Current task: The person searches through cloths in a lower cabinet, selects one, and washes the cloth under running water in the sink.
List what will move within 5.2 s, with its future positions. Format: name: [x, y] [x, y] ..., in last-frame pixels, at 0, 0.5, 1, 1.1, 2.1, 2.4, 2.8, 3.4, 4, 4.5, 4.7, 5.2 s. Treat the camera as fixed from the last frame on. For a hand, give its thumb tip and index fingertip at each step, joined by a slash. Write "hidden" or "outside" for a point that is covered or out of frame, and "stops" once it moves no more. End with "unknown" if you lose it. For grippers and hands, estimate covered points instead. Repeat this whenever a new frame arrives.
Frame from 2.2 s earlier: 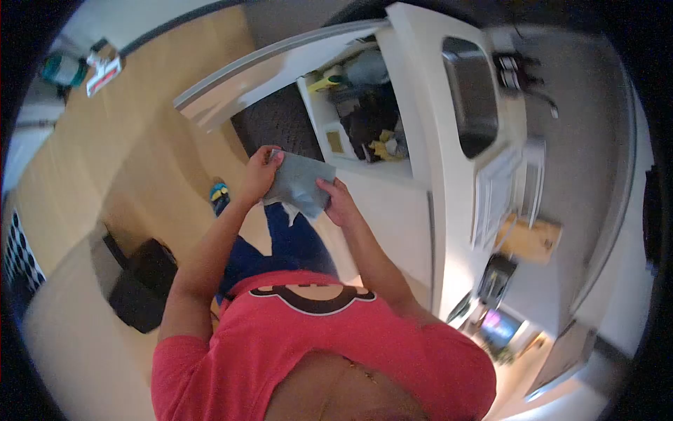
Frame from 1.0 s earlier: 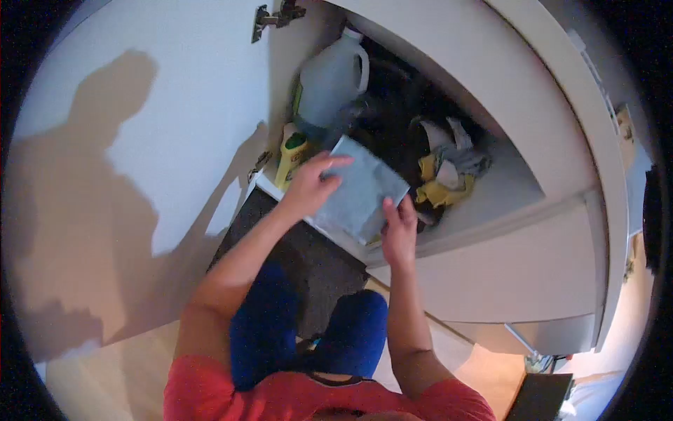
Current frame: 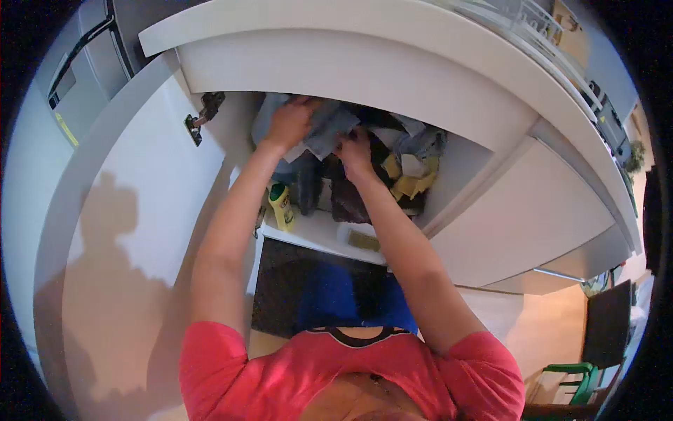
light grey cloth with white tag: [423, 142] [423, 142] [406, 142] [397, 143] [395, 238] [407, 241] [406, 247] [382, 250] [381, 244] [384, 239] [378, 238] [378, 266]
left hand: [308, 117]/[318, 102] [326, 125]/[318, 113] [387, 155]/[390, 136] [386, 160]/[385, 126] [384, 212]/[387, 188] [407, 220]/[406, 188] [380, 228]/[372, 211] [332, 194]/[349, 204] [366, 219]/[362, 197] [357, 240]/[344, 222] [365, 262]/[343, 218] [357, 267]/[350, 255]
right hand: [338, 133]/[347, 125] [332, 151]/[348, 130] [418, 153]/[425, 131] [411, 168]/[414, 142] [435, 256]/[440, 239] [429, 250]/[428, 239] [439, 222]/[427, 214] [420, 235]/[414, 237] [408, 256]/[406, 257] [410, 246]/[416, 233] [405, 257]/[409, 240] [380, 220]/[388, 202]

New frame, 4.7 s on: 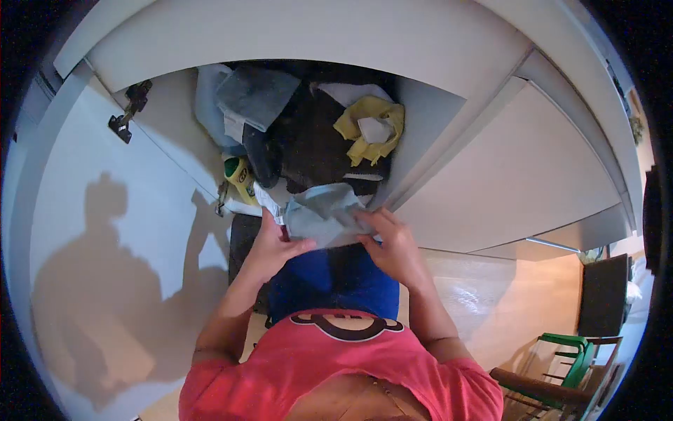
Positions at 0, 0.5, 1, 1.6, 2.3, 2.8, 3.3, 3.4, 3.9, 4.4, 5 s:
light grey cloth with white tag: [325, 216] [325, 251] [259, 183] [347, 151] [319, 175] [302, 159] [356, 151] [358, 152] [360, 154] [355, 149] [355, 149]
yellow cloth: [355, 121] [355, 121] [365, 172] [367, 273] [340, 140] [334, 233] [385, 263] [388, 262] [384, 236] [356, 244] [270, 219]
yellow cloth with white tag: [376, 136] [376, 136] [363, 202] [380, 289] [350, 161] [353, 245] [395, 276] [398, 276] [400, 257] [386, 271] [388, 269]
left hand: [313, 245]/[286, 194] [304, 251]/[298, 237] [245, 176]/[238, 160] [342, 134]/[337, 123] [315, 160]/[307, 153] [282, 146]/[265, 137] [340, 135]/[329, 119] [346, 136]/[335, 115] [376, 147]/[369, 136] [344, 231]/[353, 213] [266, 194]/[268, 179]
right hand: [361, 237]/[364, 217] [323, 195]/[333, 172] [369, 229]/[363, 217] [384, 224]/[383, 219] [348, 64]/[362, 49] [343, 165]/[351, 145] [384, 218]/[384, 211] [387, 219]/[386, 211] [420, 196]/[418, 188] [376, 233]/[389, 193] [390, 222]/[392, 212]

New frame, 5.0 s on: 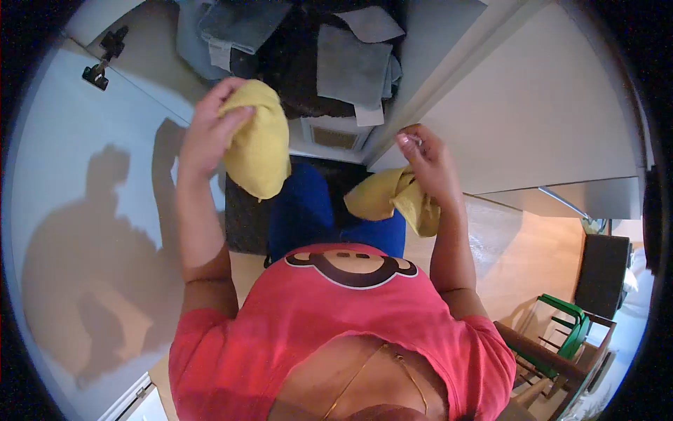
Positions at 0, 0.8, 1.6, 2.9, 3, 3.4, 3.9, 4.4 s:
yellow cloth: [257, 139] [327, 133] [265, 151] [270, 139] [279, 131] [311, 143] [366, 50] [362, 48]
yellow cloth with white tag: [394, 198] [382, 200] [365, 203] [372, 185] [372, 184] [413, 197] [381, 206] [389, 192]
left hand: [250, 109]/[253, 93] [237, 134]/[283, 117] [188, 113]/[237, 116] [201, 152]/[193, 125] [196, 157]/[192, 135] [237, 132]/[240, 120] [335, 18]/[325, 1] [386, 74]/[388, 51]
right hand: [397, 143]/[398, 133] [370, 130]/[381, 101] [352, 150]/[347, 146] [359, 143]/[356, 121] [366, 138]/[370, 117] [374, 125]/[383, 120] [411, 133]/[394, 128] [396, 139]/[386, 139]

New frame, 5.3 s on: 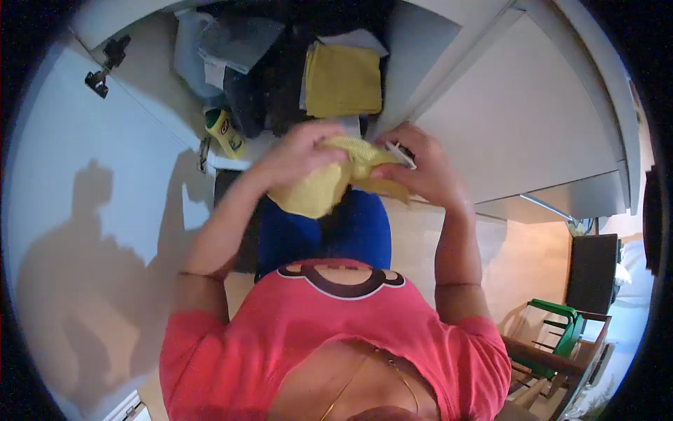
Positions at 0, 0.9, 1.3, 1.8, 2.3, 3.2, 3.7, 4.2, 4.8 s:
yellow cloth with white tag: [331, 177] [316, 163] [305, 155] [335, 68] [357, 78] [335, 60] stops
mint green textured cloth: hidden hidden hidden hidden hidden [634, 142] [634, 140] [576, 220] [282, 201]
left hand: [344, 156]/[344, 142] [284, 160]/[309, 135] [270, 123]/[255, 97] [319, 42]/[306, 30] [367, 81]/[363, 58] [270, 87]/[271, 76] [293, 94]/[288, 86] [412, 172]/[412, 150] [269, 178]/[254, 164]
right hand: [379, 166]/[384, 140] [368, 124]/[395, 71] [350, 149]/[350, 122] [370, 48]/[376, 19] [333, 249]/[310, 202] [641, 163]/[644, 169] [638, 156]/[638, 161] [562, 207]/[566, 187] [343, 184]/[348, 167]

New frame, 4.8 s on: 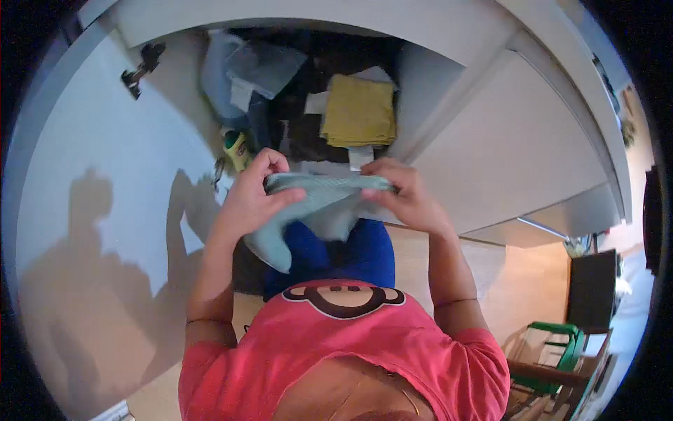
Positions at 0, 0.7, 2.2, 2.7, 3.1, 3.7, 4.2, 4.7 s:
mint green textured cloth: [310, 208] [288, 146] [224, 205] [241, 182] [275, 181] [314, 172] [275, 89] [277, 60]
left hand: [299, 187]/[285, 174] [193, 128]/[220, 120] [187, 206]/[192, 195] [218, 168]/[212, 159] [206, 168]/[199, 162] [307, 185]/[304, 173] [249, 58]/[240, 52] [275, 67]/[272, 48]
right hand: [364, 196]/[368, 183] [366, 123]/[370, 106] [355, 178]/[356, 172] [290, 201]/[286, 177] [349, 172]/[352, 170] [324, 187]/[308, 187] [333, 193]/[328, 188] [357, 164]/[354, 156]

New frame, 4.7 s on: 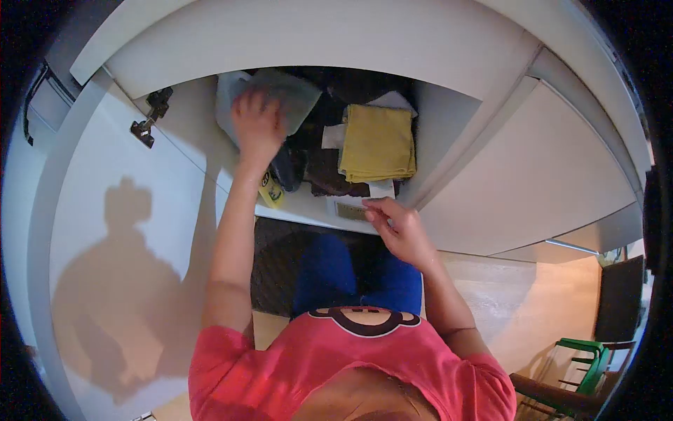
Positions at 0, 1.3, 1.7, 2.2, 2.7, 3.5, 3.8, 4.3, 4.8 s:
mint green textured cloth: [284, 100] [282, 97] [202, 203] [196, 267] [183, 280] [216, 246] [291, 272] [311, 226] [321, 231]
left hand: [283, 108]/[276, 89] [250, 88]/[238, 82] [136, 143]/[162, 130] [89, 195]/[111, 185] [87, 194]/[109, 170] [103, 222]/[118, 210] [266, 218]/[269, 216] [273, 185]/[293, 179] [295, 209]/[291, 189]
right hand: [371, 215]/[369, 204] [526, 185]/[547, 174] unknown

